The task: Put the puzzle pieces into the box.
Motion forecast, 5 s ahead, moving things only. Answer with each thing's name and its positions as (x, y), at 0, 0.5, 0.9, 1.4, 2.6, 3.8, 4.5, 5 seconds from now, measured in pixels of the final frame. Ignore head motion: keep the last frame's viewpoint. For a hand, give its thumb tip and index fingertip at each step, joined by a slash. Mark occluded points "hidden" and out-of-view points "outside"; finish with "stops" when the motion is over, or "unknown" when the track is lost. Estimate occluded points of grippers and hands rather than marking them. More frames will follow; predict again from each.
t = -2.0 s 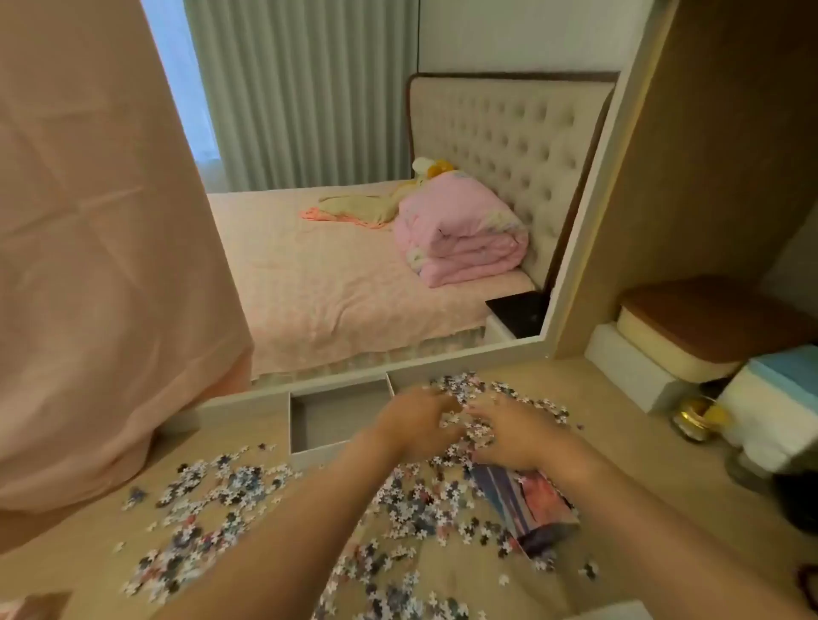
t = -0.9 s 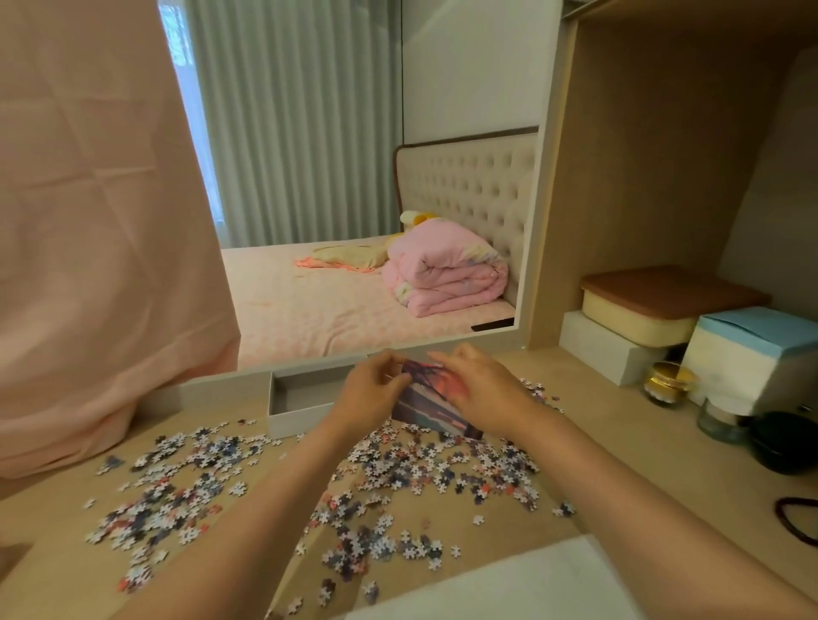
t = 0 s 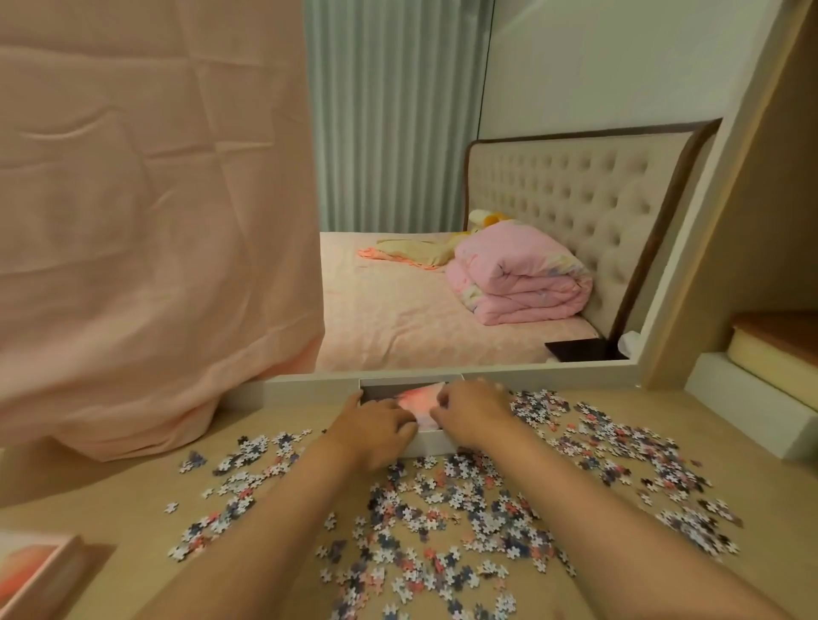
handful of puzzle pieces: hidden hidden (438, 493) (451, 492) (412, 397) (415, 423) (415, 423) hidden
handful of puzzle pieces: hidden hidden hidden hidden hidden (430, 509) (411, 498) (412, 398)
left hand: (411, 416)/(415, 426) (416, 415)/(420, 401) (435, 529)/(423, 462) (452, 503)/(448, 450) (401, 401)/(403, 395) (424, 541)/(413, 463) (407, 509)/(412, 482) (416, 406)/(409, 398)
right hand: (434, 401)/(443, 409) (447, 395)/(444, 392) (458, 479)/(443, 454) (454, 502)/(445, 451) (422, 398)/(426, 393) (451, 546)/(444, 455) (408, 513)/(408, 495) (415, 406)/(417, 403)

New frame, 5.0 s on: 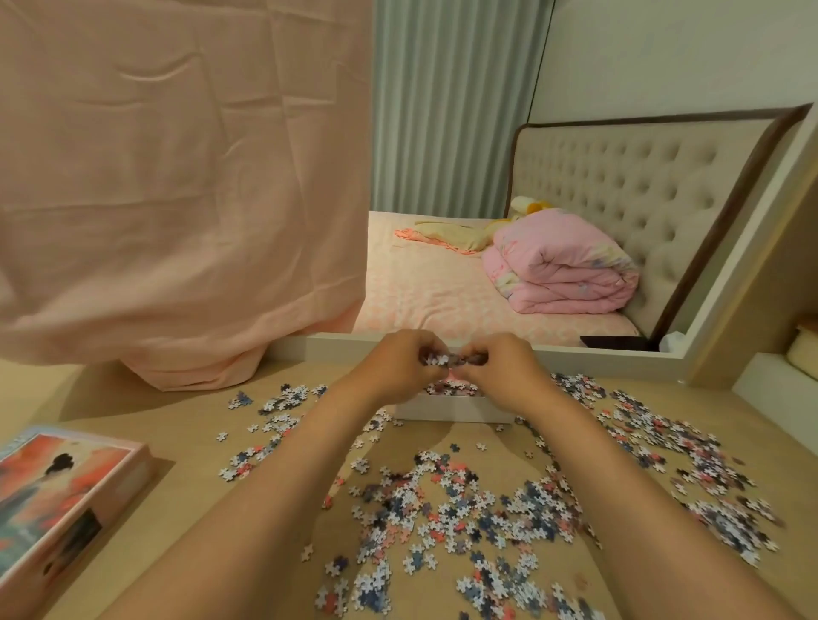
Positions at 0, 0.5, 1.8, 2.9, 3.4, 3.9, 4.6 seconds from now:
handful of puzzle pieces: (450, 360) (455, 386) hidden hidden hidden hidden hidden
handful of puzzle pieces: hidden hidden (447, 491) (432, 461) (443, 365) (447, 383) hidden
left hand: (453, 368)/(447, 360) (445, 376)/(450, 373) (443, 524)/(438, 442) (429, 467)/(430, 454) (445, 369)/(442, 360) (432, 391)/(438, 386) (415, 438)/(430, 408)
right hand: (451, 369)/(454, 367) (474, 372)/(463, 364) (485, 510)/(472, 437) (435, 468)/(432, 461) (453, 360)/(444, 357) (473, 381)/(447, 368) (460, 435)/(440, 414)

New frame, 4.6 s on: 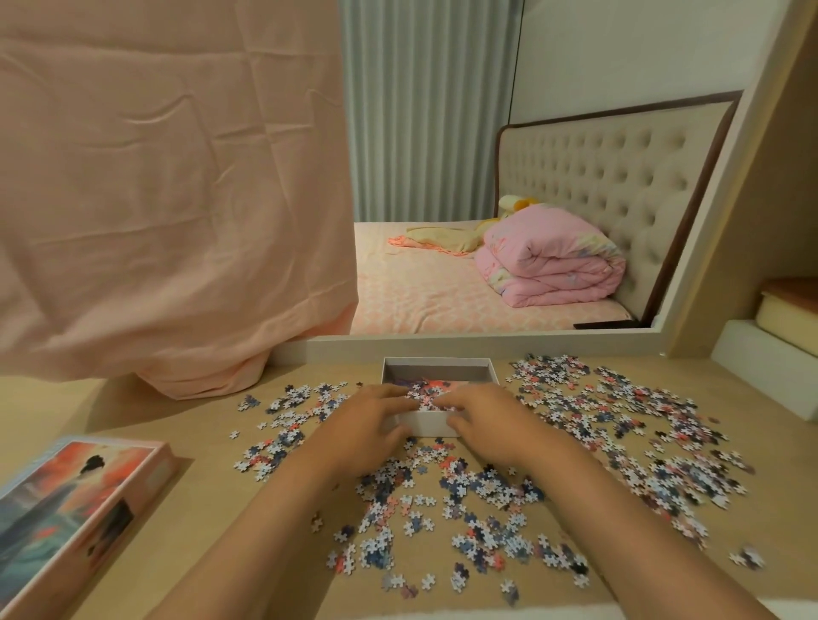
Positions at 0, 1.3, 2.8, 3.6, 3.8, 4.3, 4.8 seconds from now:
handful of puzzle pieces: hidden (424, 479) (429, 389) (418, 395) hidden hidden hidden
left hand: (408, 419)/(421, 392) (420, 499)/(413, 429) (428, 382)/(431, 377) (397, 381)/(408, 369) (364, 412)/(360, 382) (373, 462)/(382, 438) (381, 492)/(382, 428)
right hand: (449, 413)/(430, 396) (427, 514)/(430, 433) (450, 384)/(434, 379) (439, 388)/(420, 384) (413, 411)/(389, 412) (418, 460)/(389, 451) (398, 503)/(403, 447)

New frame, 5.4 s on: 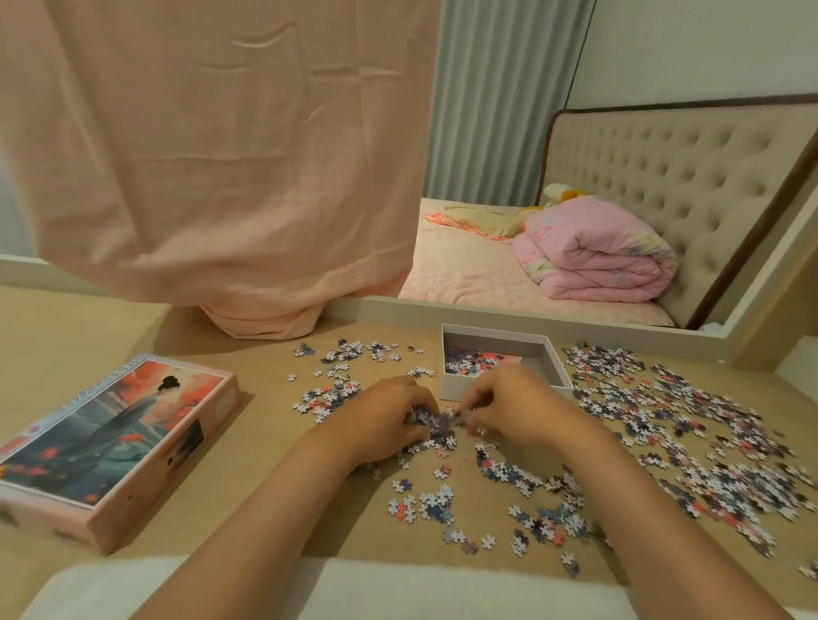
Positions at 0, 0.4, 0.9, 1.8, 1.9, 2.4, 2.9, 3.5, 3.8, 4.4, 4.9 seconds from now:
handful of puzzle pieces: (441, 421) (424, 409) (476, 361) (497, 359) hidden hidden hidden hidden hidden hidden hidden
handful of puzzle pieces: hidden hidden hidden hidden hidden hidden (361, 355) (360, 365) (363, 367) (360, 373) (382, 365)
left hand: (432, 430)/(439, 410) (435, 418)/(447, 413) (469, 371)/(475, 363) (479, 374)/(481, 380) (485, 386)/(474, 388) (470, 365)/(483, 341) (365, 374)/(345, 335) (370, 375)/(364, 332) (358, 382)/(364, 337) (351, 375)/(353, 365) (381, 375)/(384, 368)
right hand: (465, 419)/(458, 417) (482, 358)/(475, 350) (503, 353)/(493, 351) (507, 376)/(506, 398) (508, 374)/(502, 384) (496, 369)/(485, 348) (380, 373)/(381, 333) (361, 364)/(363, 342) (375, 376)/(370, 344) (353, 380)/(363, 367) (384, 376)/(387, 366)

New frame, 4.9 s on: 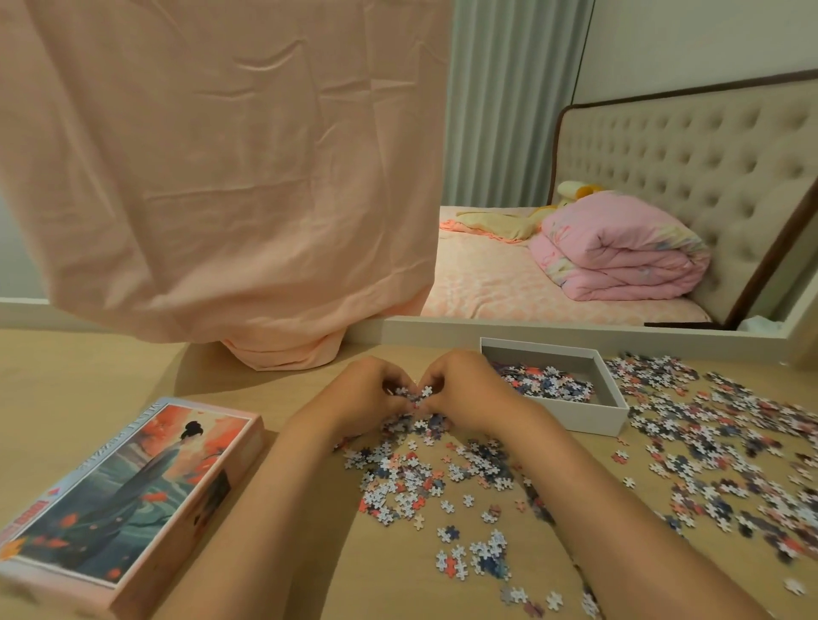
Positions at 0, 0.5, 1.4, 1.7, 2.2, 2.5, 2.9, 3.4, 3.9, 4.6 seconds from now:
handful of puzzle pieces: (414, 394) (522, 348) hidden hidden hidden hidden hidden hidden hidden hidden
handful of puzzle pieces: hidden hidden hidden hidden (398, 432) (402, 431) (435, 453) (469, 461) (461, 485) (490, 468)
left hand: (414, 405)/(416, 396) (519, 356)/(518, 350) (451, 376)/(441, 351) (416, 409)/(433, 393) (406, 447)/(392, 391) (421, 445)/(396, 375) (456, 461)/(443, 395) (457, 472)/(450, 410) (460, 527)/(428, 428) (489, 483)/(472, 415)
right hand: (417, 406)/(419, 395) (526, 358)/(523, 347) (479, 362)/(466, 353) (418, 410)/(415, 385) (412, 399)/(418, 402) (402, 392)/(417, 386) (456, 447)/(442, 444) (507, 445)/(479, 433) (501, 450)/(471, 442) (494, 490)/(489, 421)

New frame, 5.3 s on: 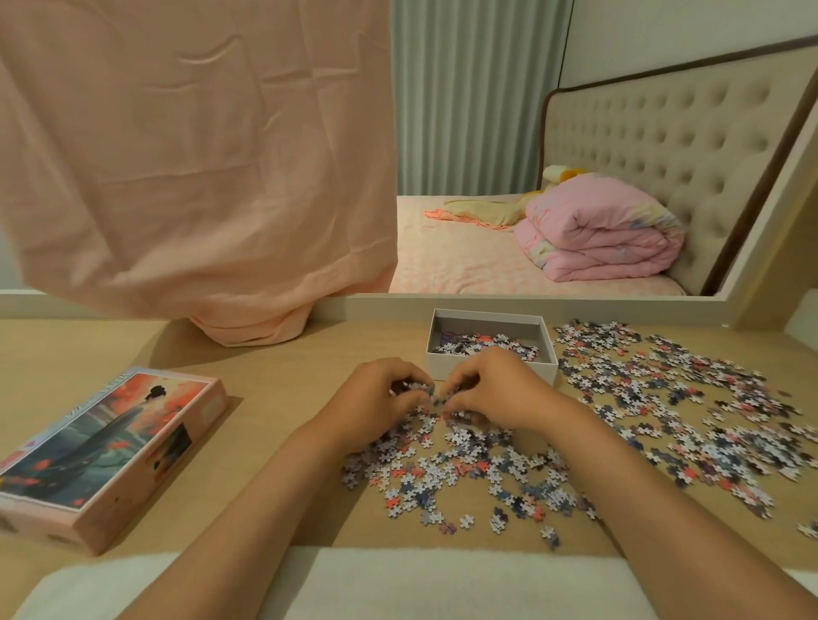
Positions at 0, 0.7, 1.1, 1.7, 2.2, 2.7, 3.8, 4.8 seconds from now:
open white puzzle box: (491, 346) (491, 346) (487, 347) (435, 359) stops
handful of puzzle pieces: (431, 395) (489, 345) hidden hidden hidden hidden hidden hidden
handful of puzzle pieces: hidden hidden hidden (447, 433) (437, 432) (437, 429) (430, 341) (406, 361)
left hand: (429, 394)/(434, 387) (478, 334)/(484, 334) (460, 342)/(467, 338) (401, 369)/(407, 343) (430, 445)/(435, 404) (436, 445)/(436, 412) (419, 341)/(430, 337) (402, 381)/(398, 361)
right hand: (443, 407)/(441, 403) (493, 336)/(492, 327) (511, 341)/(519, 327) (466, 355)/(461, 343) (444, 458)/(425, 411) (432, 452)/(429, 418) (434, 339)/(427, 329) (422, 380)/(404, 387)

